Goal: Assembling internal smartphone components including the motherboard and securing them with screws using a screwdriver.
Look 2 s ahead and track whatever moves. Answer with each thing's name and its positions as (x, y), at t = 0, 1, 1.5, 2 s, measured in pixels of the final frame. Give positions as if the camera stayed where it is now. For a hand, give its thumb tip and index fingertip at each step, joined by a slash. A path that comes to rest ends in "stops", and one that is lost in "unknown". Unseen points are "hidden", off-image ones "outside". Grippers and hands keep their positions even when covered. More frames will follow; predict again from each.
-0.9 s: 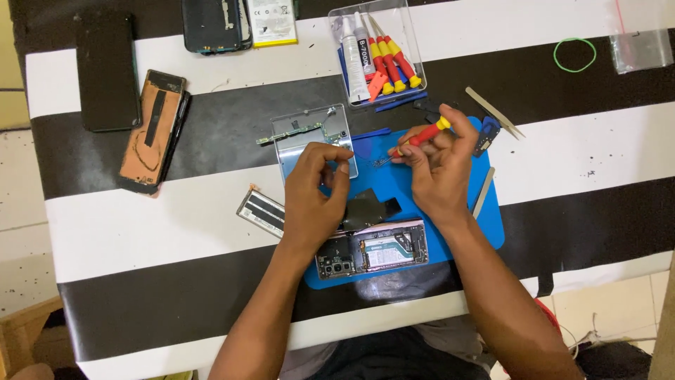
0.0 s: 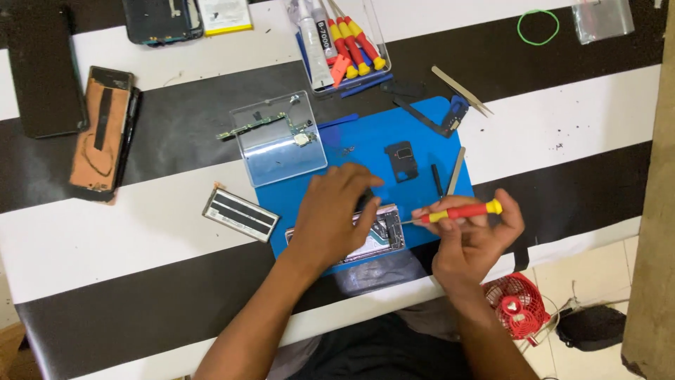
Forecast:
red and yellow screwdriver: (459, 212) (450, 232) (454, 246) (459, 229)
left hand: (377, 204)/(382, 185) (378, 221)/(391, 201) (384, 228)/(400, 211) (385, 240)/(393, 225)
right hand: (447, 214)/(503, 188) (442, 237)/(488, 208) (441, 251)/(482, 232) (451, 231)/(500, 200)

